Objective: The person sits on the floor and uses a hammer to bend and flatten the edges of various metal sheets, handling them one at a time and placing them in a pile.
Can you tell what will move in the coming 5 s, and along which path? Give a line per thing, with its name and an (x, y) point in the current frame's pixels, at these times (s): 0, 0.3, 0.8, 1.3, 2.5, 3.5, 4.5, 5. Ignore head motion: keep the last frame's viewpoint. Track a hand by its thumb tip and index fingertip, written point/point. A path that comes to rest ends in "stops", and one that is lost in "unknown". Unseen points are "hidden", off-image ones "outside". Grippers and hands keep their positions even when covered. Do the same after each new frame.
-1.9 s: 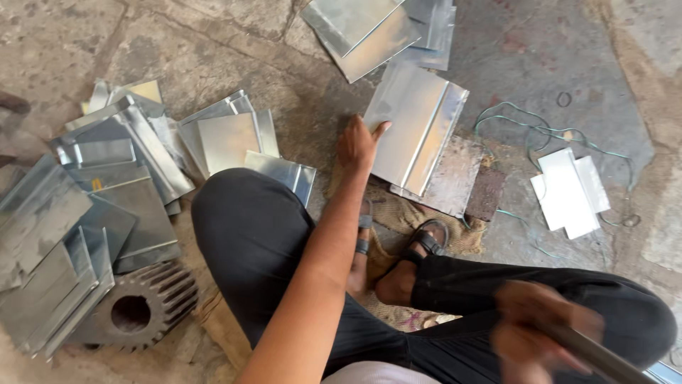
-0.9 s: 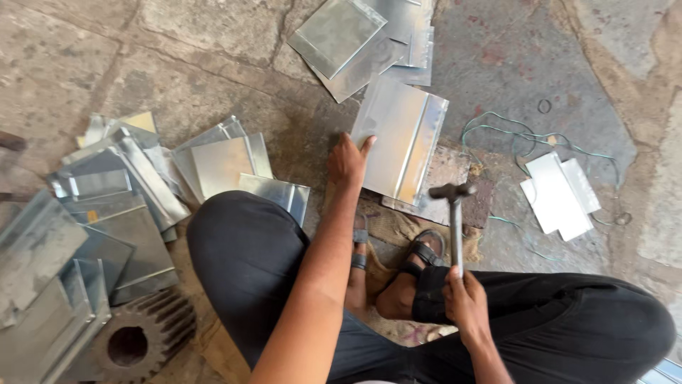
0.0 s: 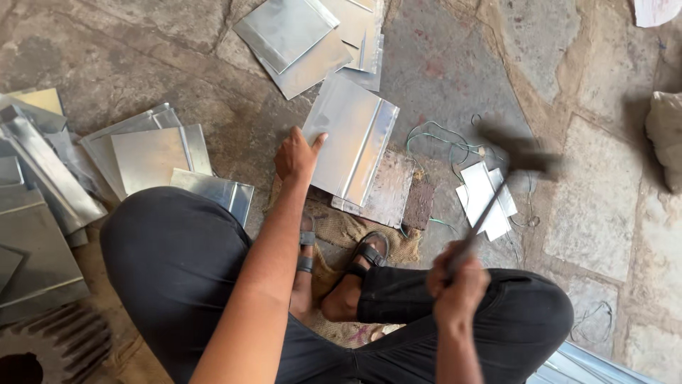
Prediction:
ball-peen hammer: (494, 197) (493, 219) (391, 197) (403, 206) (499, 225) (460, 221) (427, 211) (457, 198)
rectangular metal sheet with a raised seam: (350, 139) (348, 134) (340, 127) (376, 77) (367, 170) (338, 146) (348, 138) (348, 137)
left hand: (326, 136)/(299, 140) (323, 134)/(296, 137) (318, 128)/(287, 122) (337, 113)/(334, 110) (322, 168)/(333, 152) (361, 167)/(363, 145) (360, 161)/(365, 133) (361, 159)/(367, 131)
right hand: (475, 260)/(449, 257) (440, 241)/(432, 251) (394, 232)/(384, 242) (398, 232)/(386, 235) (490, 241)/(468, 240) (459, 237)/(445, 231) (421, 243)/(417, 250) (451, 229)/(439, 233)

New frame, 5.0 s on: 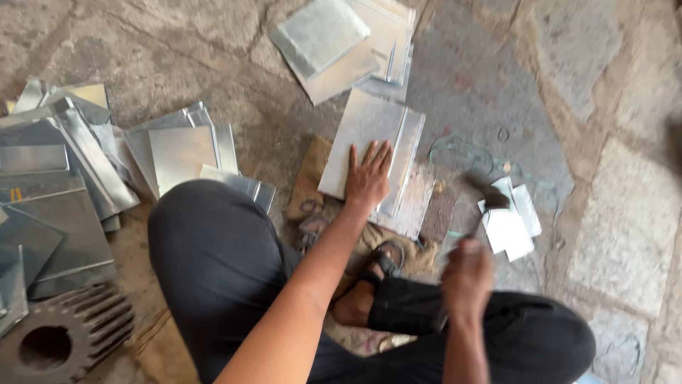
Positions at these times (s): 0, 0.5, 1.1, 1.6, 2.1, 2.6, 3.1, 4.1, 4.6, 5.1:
ball-peen hammer: (476, 222) (452, 240) (479, 224) (437, 225) (420, 213) (454, 218) (523, 231) (520, 204) (425, 206) (483, 205)
rectangular metal sheet with a raised seam: (372, 153) (373, 160) (373, 156) (371, 168) (372, 159) (371, 164) (371, 173) (363, 182) (364, 183) (362, 188)
left hand: (382, 174)/(391, 149) (383, 174)/(390, 149) (384, 181)/(391, 156) (384, 180)/(389, 151) (385, 182)/(390, 152) (385, 183)/(390, 155) (385, 191)/(391, 162) (383, 193)/(386, 168) stops
right hand: (468, 252)/(455, 254) (447, 254)/(436, 259) (467, 248)/(460, 249) (437, 249)/(428, 262) (427, 235)/(419, 249) (442, 236)/(430, 246) (485, 245)/(458, 247) (501, 243)/(487, 238) (429, 230)/(422, 243) (478, 243)/(462, 246)

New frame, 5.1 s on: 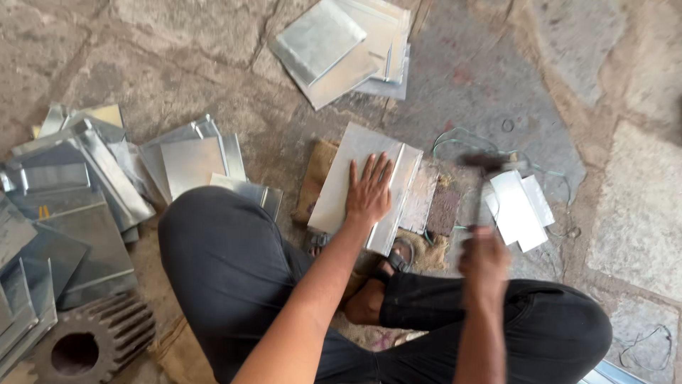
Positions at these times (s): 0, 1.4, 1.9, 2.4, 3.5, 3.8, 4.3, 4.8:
ball-peen hammer: (483, 194) (492, 191) (432, 183) (426, 196) (479, 196) (424, 205) (436, 208) (582, 262)
rectangular metal sheet with a raised seam: (365, 188) (359, 202) (359, 198) (355, 206) (358, 192) (354, 188) (362, 178) (362, 180)
left hand: (387, 194)/(388, 165) (390, 197)/(384, 178) (392, 195)/(386, 177) (369, 196)/(373, 175) (385, 204)/(386, 161) (383, 181)/(374, 156) (387, 174)/(386, 150) (388, 176)/(385, 152)
right hand: (480, 233)/(465, 237) (468, 213)/(455, 207) (432, 206)/(427, 210) (428, 215)/(423, 223) (456, 232)/(454, 231) (418, 234)/(430, 229) (422, 229)/(420, 236) (509, 266)/(494, 250)

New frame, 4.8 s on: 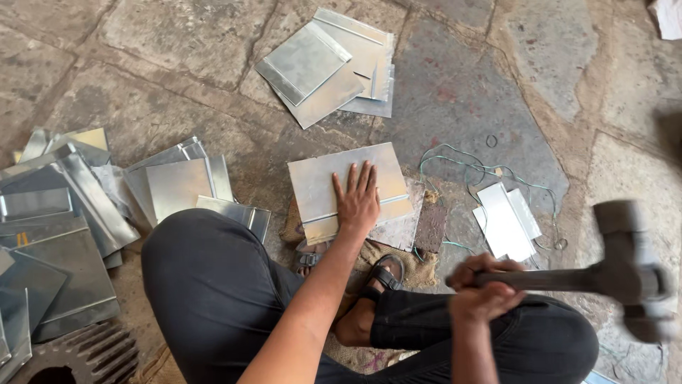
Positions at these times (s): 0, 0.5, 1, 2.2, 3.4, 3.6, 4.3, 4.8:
ball-peen hammer: (570, 279) (599, 236) (456, 206) (456, 212) (509, 205) (559, 240) (547, 261) (611, 276)
right hand: (498, 283)/(483, 266) (526, 271)/(500, 270) (455, 248)/(440, 267) (458, 247)/(446, 262) (491, 253)/(472, 264) (499, 264)/(474, 261) (478, 262)/(461, 259) (539, 288)/(511, 275)

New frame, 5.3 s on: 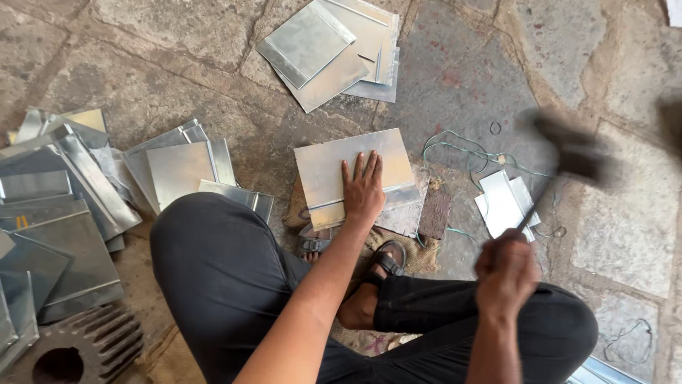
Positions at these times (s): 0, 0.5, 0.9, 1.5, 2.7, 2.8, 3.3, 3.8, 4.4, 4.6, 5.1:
ball-peen hammer: (543, 190) (497, 184) (422, 215) (449, 211) (449, 224) (451, 225) (456, 216) (454, 222) (422, 224) (439, 224) (446, 234)
rectangular metal sheet with a raised seam: (357, 178) (357, 176) (353, 182) (358, 188) (359, 186) (358, 192) (358, 181) (360, 178) (358, 164) stops
left hand: (373, 184)/(378, 157) (374, 185)/(378, 158) (374, 188)/(377, 158) (376, 186)/(377, 159) (382, 212)/(380, 173) (388, 196)/(377, 163) (395, 186)/(376, 148) (385, 162)/(374, 133) (382, 167)/(389, 146) (384, 166)/(384, 142) (385, 164)/(385, 140)
right hand: (508, 249)/(483, 252) (479, 240)/(463, 255) (431, 240)/(423, 250) (451, 241)/(438, 257) (446, 244)/(430, 257) (449, 245)/(432, 258) (451, 246)/(433, 260) (446, 256)/(431, 268) (419, 259)/(411, 271) (442, 258)/(426, 270) (437, 266)/(429, 271)

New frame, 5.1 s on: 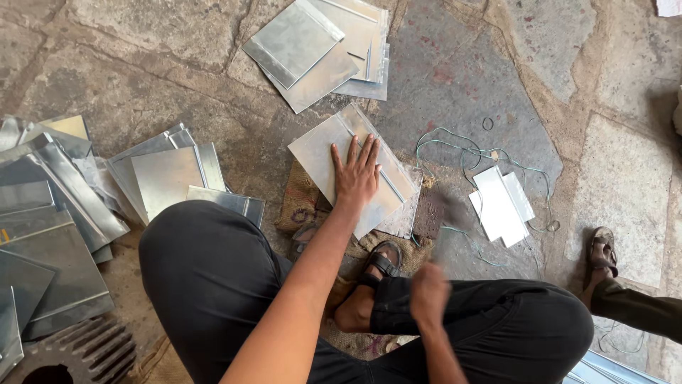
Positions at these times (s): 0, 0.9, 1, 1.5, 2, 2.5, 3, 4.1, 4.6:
ball-peen hammer: (440, 235) (518, 224) (597, 288) (510, 203) (457, 212) (420, 219) (474, 233) (504, 219) (570, 230)
right hand: (432, 267)/(424, 272) (500, 281)/(480, 277) (541, 301)/(516, 280) (490, 265)/(465, 270) (453, 249)/(439, 266) (434, 246)/(424, 259) (461, 248)/(449, 252) (456, 245)/(447, 243) (505, 252)/(477, 254)

